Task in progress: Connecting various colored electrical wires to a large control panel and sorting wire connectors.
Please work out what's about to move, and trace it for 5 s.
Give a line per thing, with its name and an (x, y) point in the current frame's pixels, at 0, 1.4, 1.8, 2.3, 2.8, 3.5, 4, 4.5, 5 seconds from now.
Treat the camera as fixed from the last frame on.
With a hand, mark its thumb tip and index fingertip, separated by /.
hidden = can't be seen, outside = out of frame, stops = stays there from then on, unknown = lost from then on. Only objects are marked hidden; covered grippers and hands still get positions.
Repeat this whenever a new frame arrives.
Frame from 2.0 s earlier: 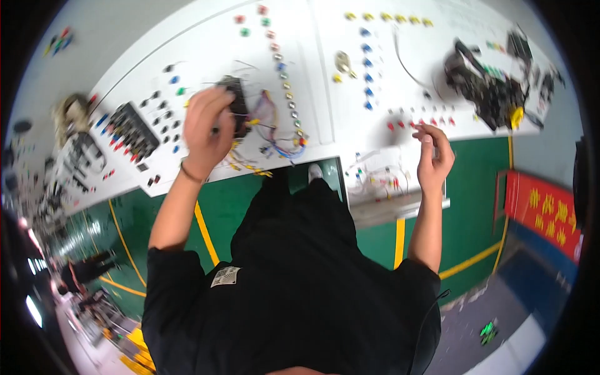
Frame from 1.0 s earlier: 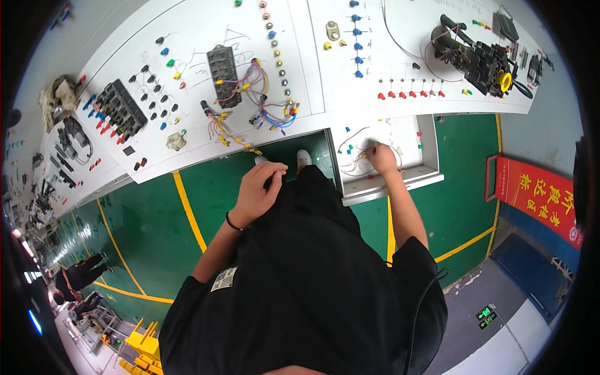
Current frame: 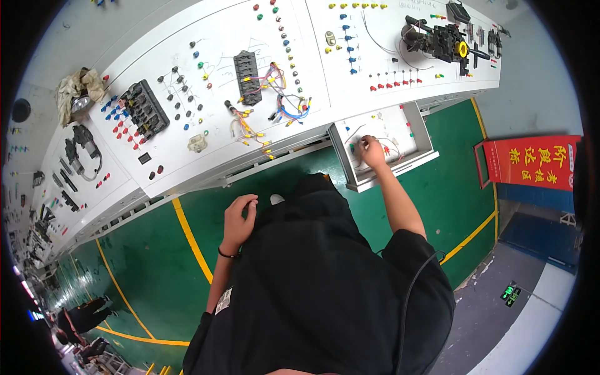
red terminal cap: (401, 107) (401, 107) hidden hidden hidden hidden (252, 147) (220, 129) (231, 108)
red terminal cap: (409, 124) hidden hidden hidden hidden (291, 168) (289, 109) (307, 87) (306, 64)
left hand: (253, 202)/(255, 197) (355, 185)/(355, 179) (353, 185)/(352, 180) (349, 186)/(347, 180) (299, 181)/(303, 177) (290, 163)/(299, 162) (236, 130)/(243, 130) (199, 115)/(209, 105) (217, 96)/(212, 95)
right hand: (361, 145)/(362, 139) (401, 131)/(400, 128) (396, 119)/(396, 118) (392, 113)/(390, 108) (400, 115)/(401, 113) (295, 171)/(295, 165) (293, 120)/(295, 112) (313, 93)/(312, 87) (304, 84)/(299, 81)

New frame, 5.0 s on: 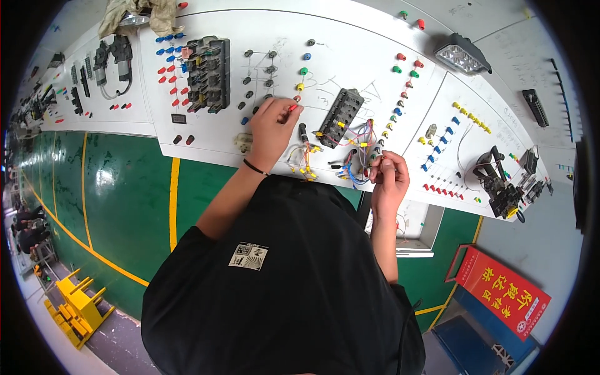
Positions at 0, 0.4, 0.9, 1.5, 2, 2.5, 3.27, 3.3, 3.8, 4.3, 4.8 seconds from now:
red terminal cap: (292, 108) (294, 106) (283, 101) hidden hidden (280, 111) hidden hidden hidden hidden hidden
red terminal cap: (401, 149) (410, 131) (422, 109) (407, 90) (408, 89) (410, 88) (410, 89) (410, 89) (411, 89) hidden hidden
left hand: (299, 109)/(295, 104) (302, 106)/(298, 102) (296, 105)/(297, 101) (294, 107)/(297, 101) (295, 107)/(298, 101) (294, 107)/(296, 93) (298, 107)/(304, 97) (298, 107)/(304, 97) stops
right hand: (386, 160)/(383, 153) (385, 153)/(382, 146) (418, 111)/(423, 109) (403, 92)/(407, 89) (402, 88)/(407, 90) (403, 85)/(410, 93) (401, 79)/(409, 92) (401, 78)/(409, 92) (404, 80)/(409, 95) stops

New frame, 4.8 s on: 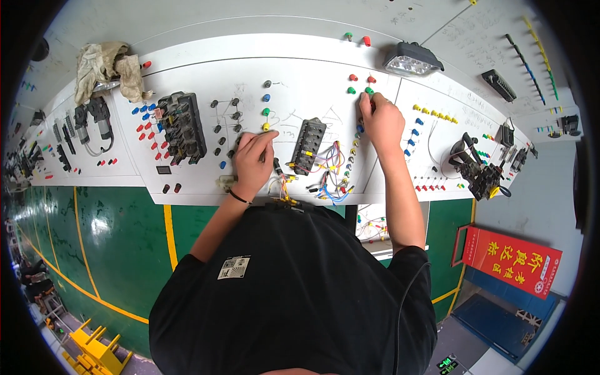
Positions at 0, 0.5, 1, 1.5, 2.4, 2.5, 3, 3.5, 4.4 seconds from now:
left hand: (269, 142)/(275, 133) (269, 142)/(275, 134) (269, 141)/(276, 133) (269, 145)/(279, 134) (268, 147)/(268, 142) (270, 152)/(275, 145) (268, 151)/(270, 136) (264, 152)/(261, 141) (267, 149)/(260, 141)
right hand: (364, 95)/(370, 109) (364, 101)/(370, 110) (363, 99)/(370, 111) (364, 96)/(374, 109) (361, 107)/(374, 113) (359, 108)/(374, 109) (366, 108)/(375, 110) (367, 114)/(372, 103) (366, 108)/(369, 102)

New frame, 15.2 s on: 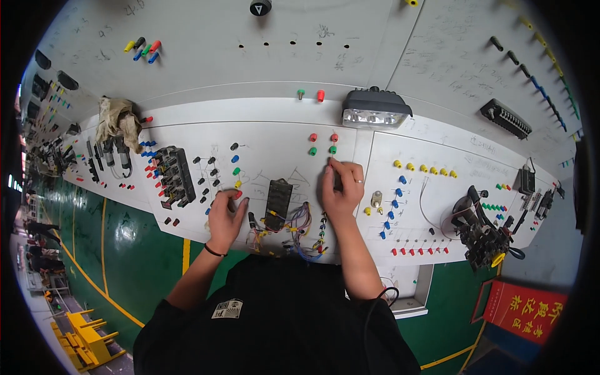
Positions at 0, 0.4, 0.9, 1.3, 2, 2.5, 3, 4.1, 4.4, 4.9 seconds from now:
left hand: (243, 201)/(238, 195) (241, 196)/(240, 193) (245, 192)/(243, 191) (250, 192)/(244, 189) (257, 185)/(250, 184) (259, 186)/(252, 185) (244, 236)/(242, 237) (275, 258)/(273, 259) (302, 289)/(303, 286) (352, 310)/(354, 307)
right hand: (328, 168)/(333, 162) (329, 164)/(335, 161) (337, 156)/(341, 160) (336, 153)/(347, 158) (339, 150)/(350, 157) (339, 149)/(350, 153) (389, 249)/(384, 258) (375, 291)/(378, 289) (380, 304)/(382, 300) (391, 282)/(392, 279)

